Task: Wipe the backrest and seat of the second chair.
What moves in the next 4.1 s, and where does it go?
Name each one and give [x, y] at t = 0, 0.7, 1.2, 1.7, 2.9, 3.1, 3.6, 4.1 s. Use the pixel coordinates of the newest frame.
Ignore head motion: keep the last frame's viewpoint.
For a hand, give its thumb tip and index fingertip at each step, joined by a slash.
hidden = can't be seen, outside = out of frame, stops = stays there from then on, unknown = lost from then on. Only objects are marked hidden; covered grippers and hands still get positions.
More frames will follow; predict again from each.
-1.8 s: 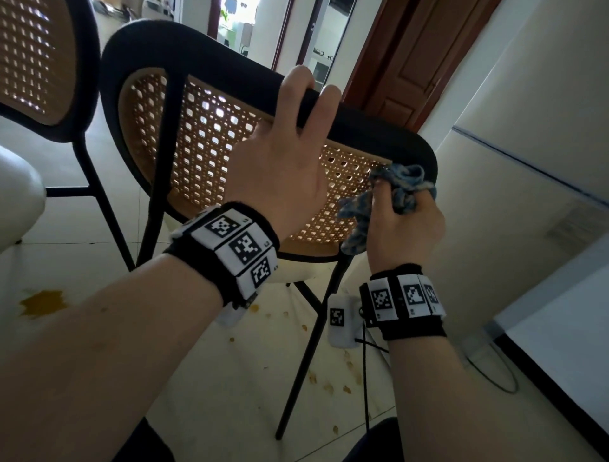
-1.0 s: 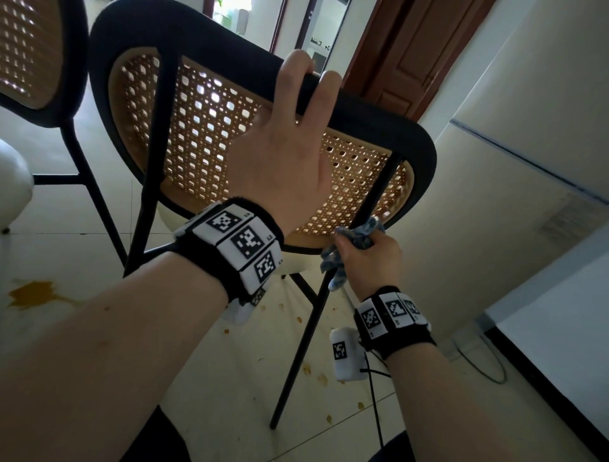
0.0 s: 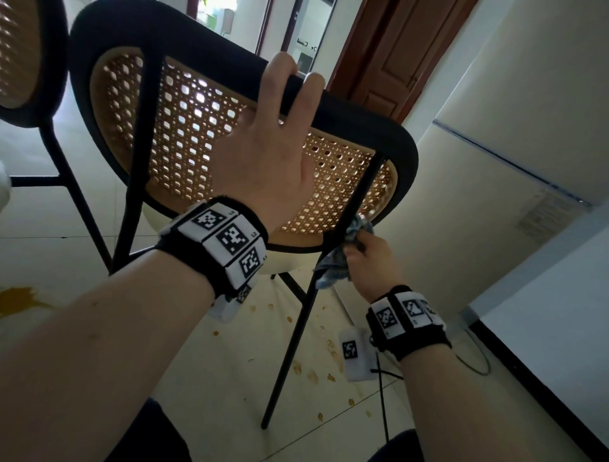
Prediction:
blue zigzag-patterned rag: [343, 250] [353, 236] [396, 197] [389, 188] [371, 133] [391, 149] [352, 241] [360, 200]
left hand: [300, 153]/[312, 84] [301, 156]/[313, 88] [301, 154]/[311, 86] [303, 145]/[310, 91] [305, 150]/[311, 87] [305, 150]/[311, 88] [300, 160]/[313, 85] [235, 150]/[231, 85]
right hand: [350, 243]/[340, 243] [371, 218]/[360, 232] [379, 198]/[438, 183] [373, 197]/[380, 181] [396, 127]/[390, 113] [428, 135]/[410, 131] [382, 225]/[381, 234] [379, 170]/[396, 175]

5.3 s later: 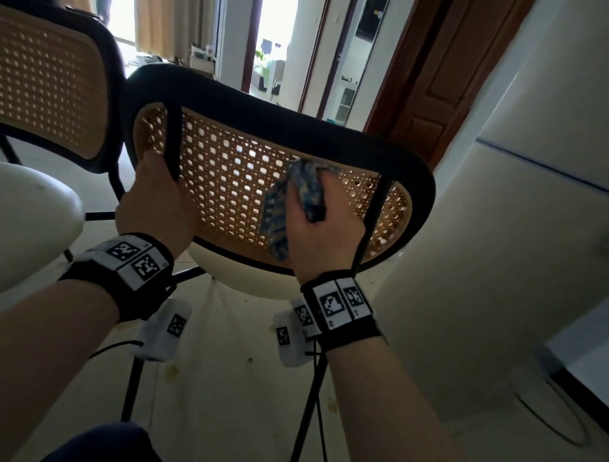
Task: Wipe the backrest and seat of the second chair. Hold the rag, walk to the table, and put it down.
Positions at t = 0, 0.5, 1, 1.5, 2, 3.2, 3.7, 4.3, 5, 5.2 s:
blue zigzag-patterned rag: [290, 198] [288, 204] [195, 231] [239, 265] [268, 288] [252, 241] outside outside hidden hidden
left hand: [179, 177]/[161, 157] [176, 178]/[157, 156] [176, 177]/[164, 163] [176, 180]/[162, 162] [177, 177]/[165, 163] [97, 143]/[103, 153] outside outside outside unknown
right hand: [292, 187]/[309, 171] [296, 192]/[312, 176] [192, 219]/[189, 210] [233, 246]/[238, 259] [269, 262]/[274, 265] [259, 234]/[246, 231] outside outside outside unknown

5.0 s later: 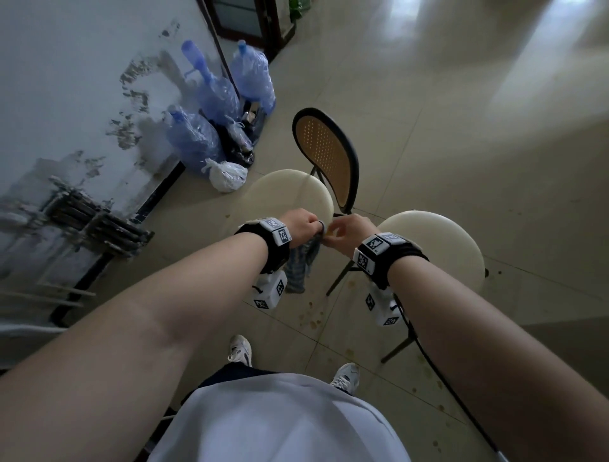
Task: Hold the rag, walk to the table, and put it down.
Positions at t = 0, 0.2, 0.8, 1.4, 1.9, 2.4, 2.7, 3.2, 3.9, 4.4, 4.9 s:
blue zigzag-patterned rag: [303, 257] [282, 247] [134, 213] [74, 172] [111, 95] [168, 42] [222, 11] outside outside outside outside
left hand: [320, 225]/[315, 238] [292, 218]/[285, 231] [113, 194]/[114, 205] [76, 142]/[87, 152] [108, 78]/[109, 83] [165, 37]/[171, 40] [217, 6]/[220, 4] outside outside outside outside
right hand: [320, 237]/[327, 235] [285, 235]/[290, 227] [138, 195]/[152, 198] [72, 160]/[58, 162] [122, 101]/[117, 97] [171, 39]/[172, 45] [228, 6]/[224, 7] outside outside outside outside

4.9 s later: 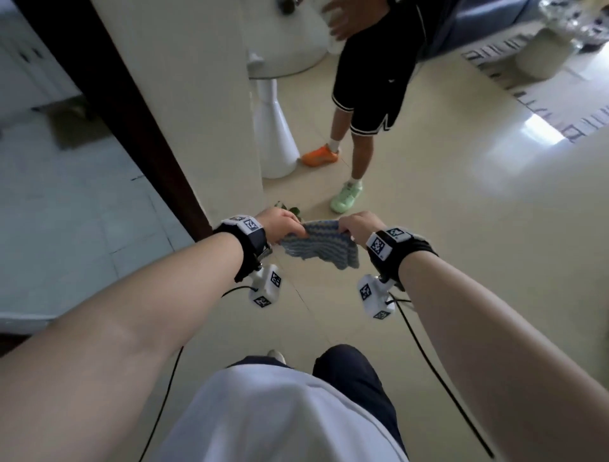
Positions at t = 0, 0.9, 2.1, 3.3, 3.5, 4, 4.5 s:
blue zigzag-patterned rag: [321, 243] [282, 240] [326, 127] [306, 138] [311, 130] [316, 94] [303, 60]
left hand: [306, 235]/[303, 234] [258, 240]/[254, 242] [330, 132]/[320, 132] [310, 142]/[301, 152] [314, 133]/[308, 139] [319, 93]/[310, 101] [302, 58]/[301, 58]
right hand: [341, 230]/[345, 233] [294, 229]/[283, 229] [313, 117]/[306, 120] [297, 122]/[287, 133] [301, 116]/[290, 127] [302, 80]/[296, 87] [288, 55]/[289, 55]

